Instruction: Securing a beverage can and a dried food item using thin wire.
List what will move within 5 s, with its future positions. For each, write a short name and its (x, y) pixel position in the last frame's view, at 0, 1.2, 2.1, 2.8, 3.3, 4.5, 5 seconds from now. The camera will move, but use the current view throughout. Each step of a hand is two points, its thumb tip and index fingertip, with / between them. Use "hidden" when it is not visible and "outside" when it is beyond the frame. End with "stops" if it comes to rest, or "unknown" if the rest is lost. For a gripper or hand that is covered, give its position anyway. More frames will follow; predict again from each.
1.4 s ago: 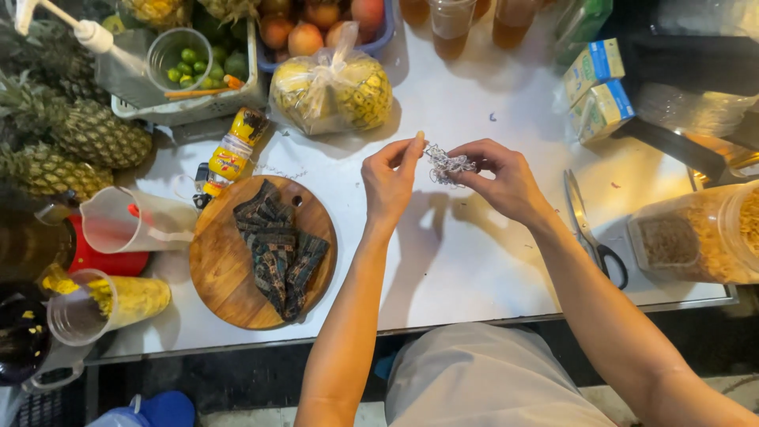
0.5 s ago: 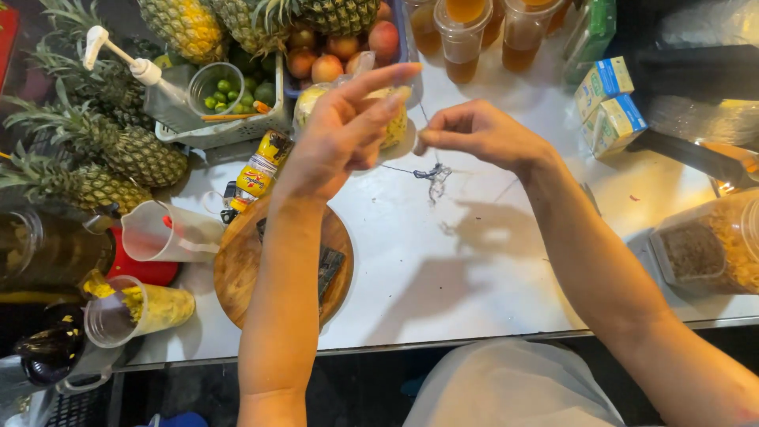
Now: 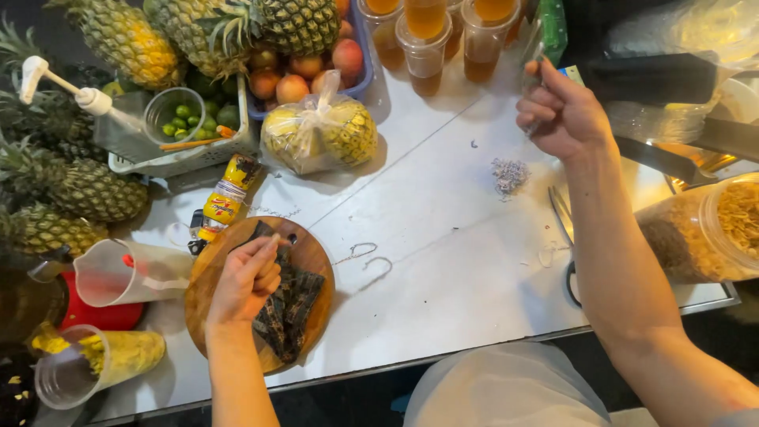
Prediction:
thin dark blue strand of thread: (403, 157) (374, 139) (409, 221) (457, 234) (402, 253) (353, 273) (338, 261)
left hand: (271, 247)/(282, 245) (263, 140)/(282, 145) (409, 257)/(418, 261) (430, 289)/(429, 274) (404, 202)/(401, 200) (268, 238)/(275, 238) (248, 183)/(262, 182)
right hand: (549, 60)/(533, 67) (472, 135)/(469, 152) (406, 160)/(400, 175) (453, 122)/(456, 144) (408, 215)/(405, 218) (303, 202)/(306, 199) (260, 183)/(262, 180)

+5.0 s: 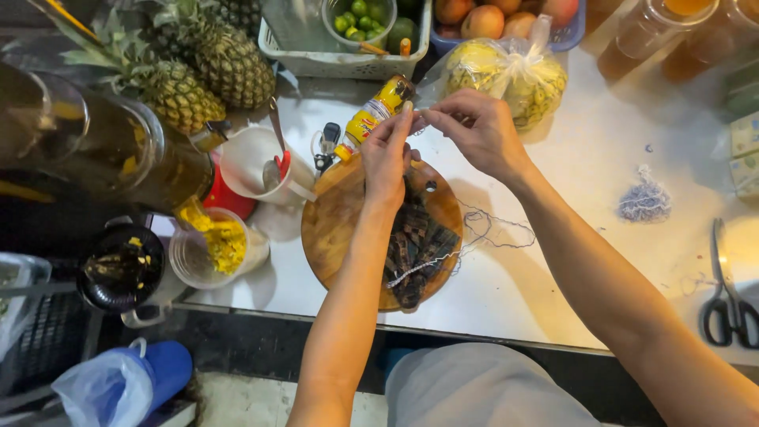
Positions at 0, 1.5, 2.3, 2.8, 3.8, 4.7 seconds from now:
left hand: (406, 110)/(414, 114) (428, 113)/(436, 127) (440, 121)/(443, 139) (447, 129)/(453, 130) (448, 138)/(454, 130) (452, 141)/(457, 135)
right hand: (426, 115)/(428, 112) (454, 122)/(459, 123) (442, 124)/(445, 123) (449, 113)/(450, 116) (458, 117)/(457, 118) (461, 111)/(461, 118)

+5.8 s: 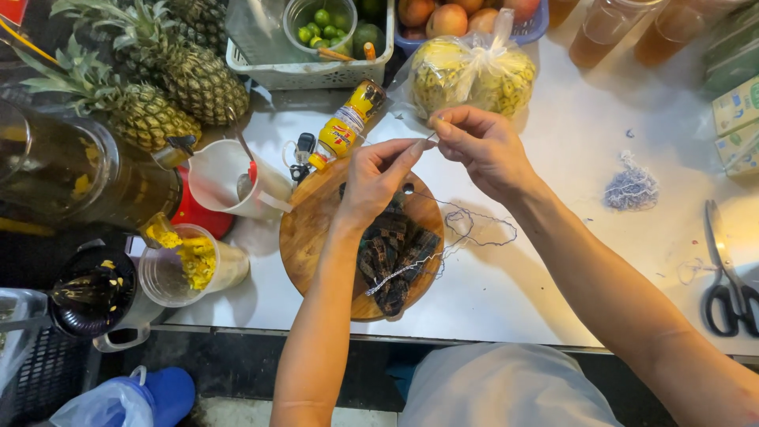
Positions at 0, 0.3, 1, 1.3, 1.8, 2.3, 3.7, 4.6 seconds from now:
thin dark blue strand of thread: (472, 223) (464, 219) (450, 226) (454, 224) (455, 227) (457, 224) (465, 217) (456, 222)
left hand: (423, 148)/(431, 147) (415, 150)/(413, 154) (414, 148)/(406, 150) (413, 145)/(409, 144) (423, 148)/(419, 150) (407, 157)/(408, 137) (419, 173)/(420, 163) (415, 178)/(427, 172)
right hand: (438, 124)/(437, 124) (431, 152)/(421, 129) (433, 164)/(427, 161) (432, 153)/(432, 160) (435, 155)/(433, 160) (439, 156)/(437, 161) (432, 154)/(430, 157) (432, 165)/(435, 167)

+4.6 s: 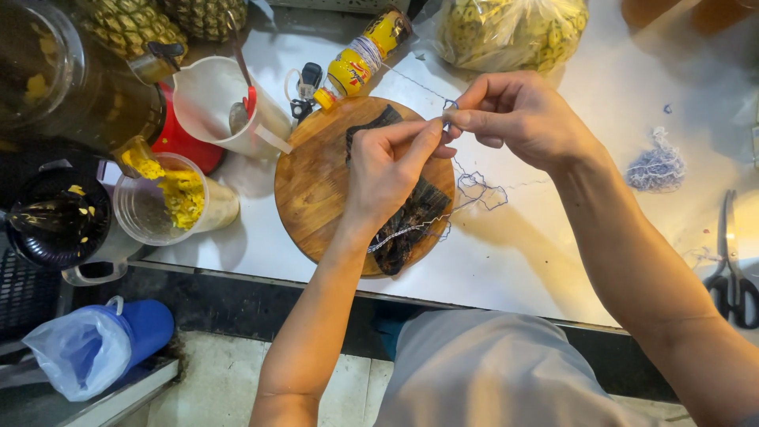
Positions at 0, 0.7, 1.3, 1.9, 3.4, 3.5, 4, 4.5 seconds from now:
left hand: (439, 131)/(453, 126) (447, 137)/(452, 116) (444, 132)/(450, 112) (449, 134)/(449, 117) (440, 134)/(457, 123) (438, 132)/(454, 121) (438, 136)/(438, 123) (422, 121)/(446, 118)
right hand: (458, 119)/(461, 122) (467, 120)/(467, 115) (472, 111)/(474, 108) (459, 117)/(462, 112) (466, 114)/(468, 34) (464, 117)/(472, 27) (455, 114)/(479, 24) (454, 109)/(517, 20)

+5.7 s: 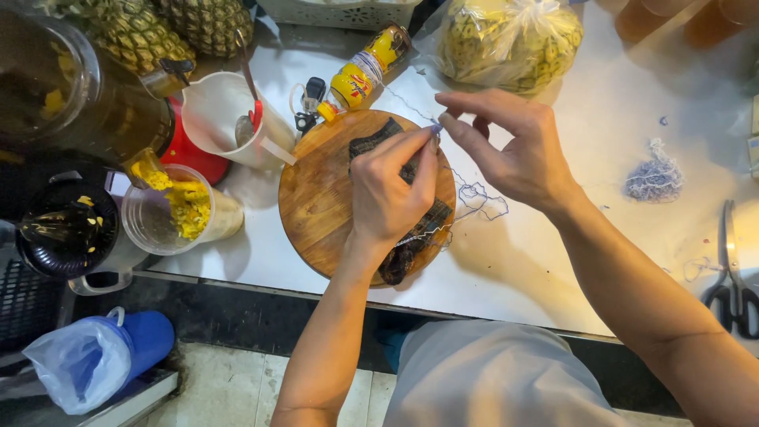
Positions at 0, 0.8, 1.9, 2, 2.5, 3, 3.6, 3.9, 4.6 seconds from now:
thin dark blue strand of thread: (477, 199) (465, 200) (458, 202) (458, 202) (458, 204) (458, 202) (457, 201) (467, 198) (499, 181)
left hand: (432, 141)/(442, 128) (370, 142)/(377, 131) (383, 138)/(391, 126) (384, 138)/(393, 126) (385, 139)/(394, 127) (379, 136)/(383, 128) (357, 129)/(367, 115) (409, 97)/(425, 85) (406, 82)/(370, 130)
right hand: (442, 118)/(433, 96) (387, 121)/(357, 87) (390, 122)/(395, 118) (390, 122)/(391, 119) (399, 129)/(400, 123) (385, 128)/(387, 125) (391, 121)/(391, 119) (431, 92)/(428, 82) (526, 117)/(524, 121)

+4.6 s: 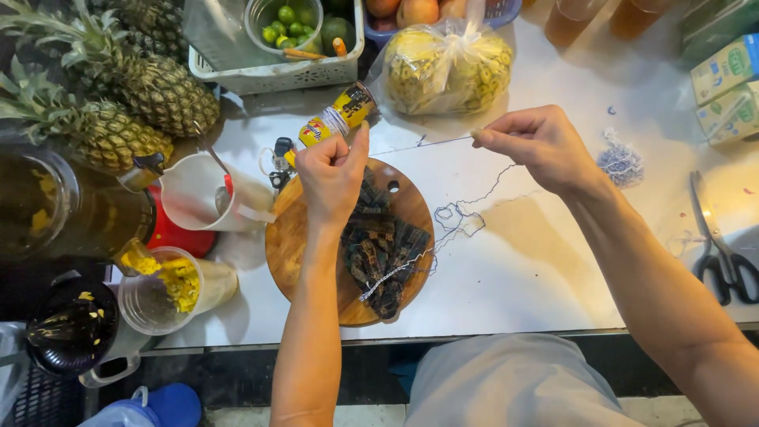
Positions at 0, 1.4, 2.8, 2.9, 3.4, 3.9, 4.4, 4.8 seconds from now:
thin dark blue strand of thread: (468, 202) (481, 198) (496, 180) (492, 178) (494, 197) (485, 200) (480, 204) (473, 203)
black-handled scissors: (715, 244) (715, 244) (715, 244) (715, 244) (715, 244) (715, 247) (704, 265) (661, 223)
left hand: (364, 130)/(340, 180) (496, 159)/(498, 159) (489, 159)/(493, 161) (483, 158)/(485, 141) (528, 140)/(536, 135) (513, 128)/(516, 125) (513, 124)/(518, 121) (522, 126)/(527, 125)
right hand: (479, 139)/(479, 143) (493, 148)/(493, 140) (528, 130)/(524, 137) (524, 130)/(522, 139) (537, 129)/(536, 137) (712, 276)/(728, 251) (701, 313)/(728, 261) (648, 238)/(663, 214)

